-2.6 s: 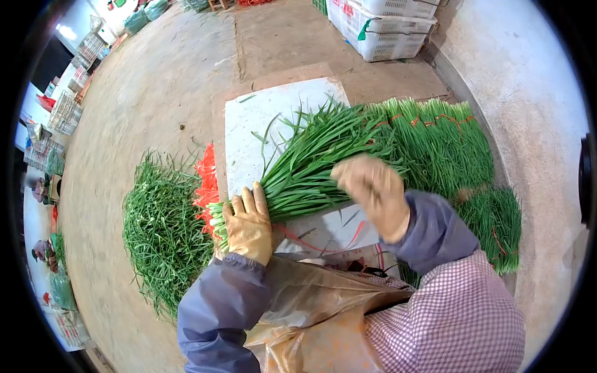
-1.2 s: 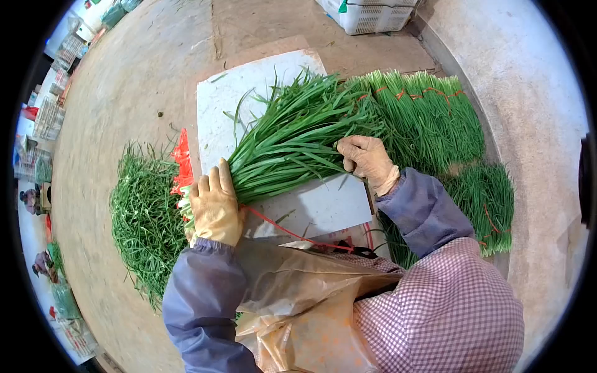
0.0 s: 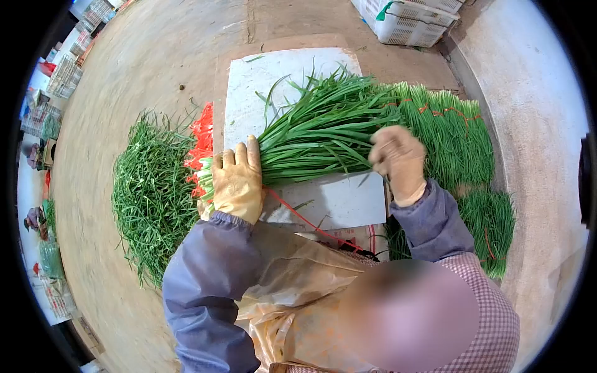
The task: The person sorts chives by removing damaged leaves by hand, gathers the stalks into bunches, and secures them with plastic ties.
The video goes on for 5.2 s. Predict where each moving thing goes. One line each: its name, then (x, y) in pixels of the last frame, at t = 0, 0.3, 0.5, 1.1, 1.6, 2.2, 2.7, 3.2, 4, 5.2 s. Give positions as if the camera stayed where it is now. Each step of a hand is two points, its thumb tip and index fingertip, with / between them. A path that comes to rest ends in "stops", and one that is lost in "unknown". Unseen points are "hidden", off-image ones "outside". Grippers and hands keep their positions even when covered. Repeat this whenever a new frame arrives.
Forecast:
chive bunch with red tie: (300, 142) (295, 141) (296, 141) (293, 144) (130, 268) (224, 352) (229, 354) (233, 355) (226, 358) (207, 364)
left hand: (257, 187)/(247, 135) (256, 186)/(246, 137) (256, 186)/(246, 136) (254, 183)/(243, 136) (147, 321)/(152, 302) outside/(254, 372) outside/(256, 371) outside/(259, 371) outside outside
right hand: (377, 138)/(374, 140) (308, 148)/(321, 148) (314, 136)/(319, 146) (342, 117)/(338, 126) (234, 347)/(223, 346) outside (217, 337)/(210, 324) (202, 356)/(198, 348) outside (220, 339)/(186, 338)

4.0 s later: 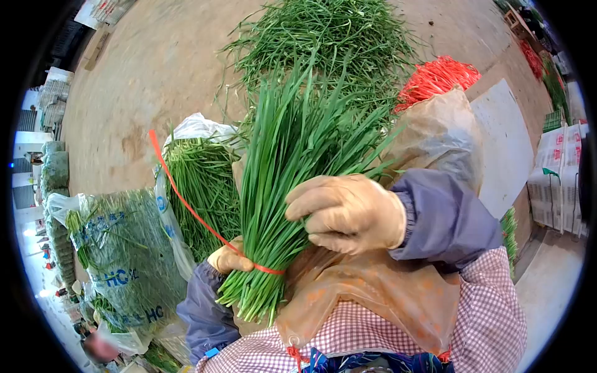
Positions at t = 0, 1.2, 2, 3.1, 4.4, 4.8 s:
chive bunch with red tie: (285, 186) (281, 166) (323, 180) (321, 190) (299, 202) (300, 203)
left hand: (250, 268)/(277, 238) (242, 247)/(228, 199) (282, 236)/(266, 203) (277, 254)/(293, 224) (285, 254)/(303, 229) (289, 254)/(303, 231)
right hand: (314, 236)/(314, 229) (339, 165)/(314, 118) (452, 122)/(441, 122) (438, 108)/(432, 105) (325, 193)/(327, 183) (334, 149)/(342, 147)

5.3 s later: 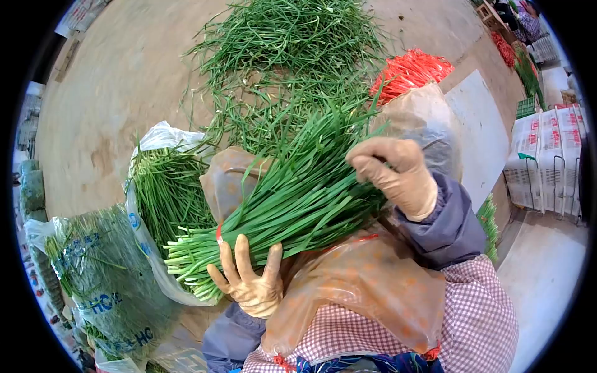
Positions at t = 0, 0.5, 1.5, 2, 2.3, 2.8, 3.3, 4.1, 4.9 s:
chive bunch with red tie: (285, 205) (282, 209) (304, 201) (299, 206) (296, 202) (288, 209) (289, 211) (276, 199) (282, 192)
left hand: (273, 262)/(278, 242) (273, 266)/(278, 247) (274, 270)/(279, 257) (277, 271)/(275, 260) (277, 270)/(277, 261) (280, 273)/(279, 264) (279, 274)/(278, 262) (219, 260)/(199, 207) (261, 237)/(268, 210)
right hand: (354, 165)/(352, 160) (314, 156)/(317, 150) (420, 130)/(409, 132) (430, 91)/(424, 97) (405, 99)/(392, 100) (351, 159)/(346, 153) (366, 118)/(370, 116) (346, 193)/(330, 181) (356, 203)/(362, 192)

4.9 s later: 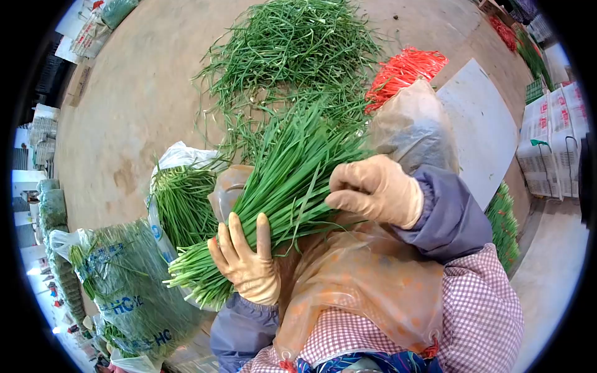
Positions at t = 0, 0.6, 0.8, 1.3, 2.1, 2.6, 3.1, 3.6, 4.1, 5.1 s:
chive bunch with red tie: (274, 198) (266, 203) (268, 200) (264, 210) (291, 213) (279, 212) (252, 174) (254, 174) (262, 175) (265, 174)
left hand: (259, 238)/(261, 213) (257, 235)/(261, 208) (262, 235)/(256, 205) (237, 261)/(212, 213) (248, 257)/(246, 235) (252, 266)/(219, 234) (235, 259)/(222, 213) (236, 262)/(224, 210) (237, 260)/(223, 206) (248, 252)/(230, 201)
right hand: (328, 201)/(340, 193) (322, 214)/(312, 200) (300, 232)/(278, 225) (290, 280)/(279, 273) (400, 67)/(376, 53) (346, 231)/(321, 175) (428, 134)/(423, 129) (312, 174)/(321, 165) (368, 109)/(368, 114) (285, 171)/(293, 168)

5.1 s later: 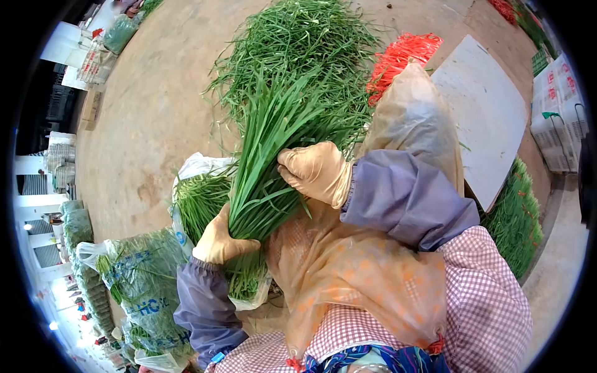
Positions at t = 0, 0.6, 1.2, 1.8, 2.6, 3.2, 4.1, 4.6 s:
chive bunch with red tie: (269, 173) (268, 169) (266, 169) (269, 173) (455, 120) (565, 223) (547, 174) (240, 88)
left hand: (257, 245)/(240, 200) (259, 245)/(246, 200) (259, 247)/(246, 204) (278, 234)/(266, 199) (400, 174)/(362, 130) (522, 205)/(495, 128) (554, 166)/(540, 127) (311, 143)/(241, 72)
right hand: (282, 168)/(289, 164) (352, 102)/(353, 88) (350, 110)/(348, 121) (335, 157)/(337, 116) (429, 234)/(450, 228) (562, 244)/(566, 204) (545, 217)/(557, 162) (300, 149)/(246, 23)

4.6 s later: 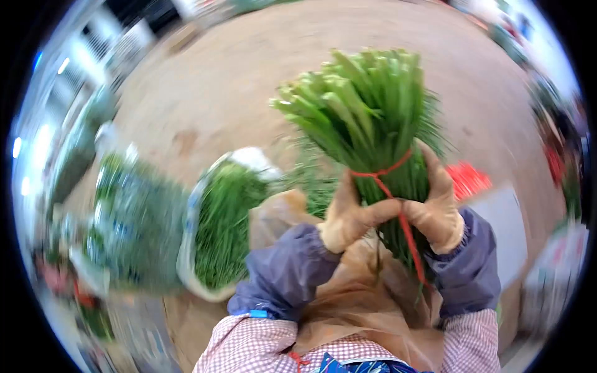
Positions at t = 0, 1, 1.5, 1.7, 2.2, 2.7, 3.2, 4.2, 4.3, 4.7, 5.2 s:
chive bunch with red tie: (384, 163) (185, 273) (181, 267) (188, 243) (170, 280) (183, 321) (190, 329) (193, 350) (195, 349) (187, 355) outside
left hand: (402, 209)/(380, 148) (185, 286)/(176, 268) (242, 289)/(236, 275) (265, 309)/(265, 298) (300, 360)/(299, 357) outside outside outside outside outside outside
right hand: (391, 208)/(408, 138) (221, 289)/(187, 247) (194, 279)/(167, 240) (196, 250)/(174, 214) (176, 278)/(156, 263) (182, 324)/(182, 315) (203, 334)/(201, 326) (214, 354)/(204, 345) (215, 353)/(204, 344) (207, 359)/(193, 351) outside

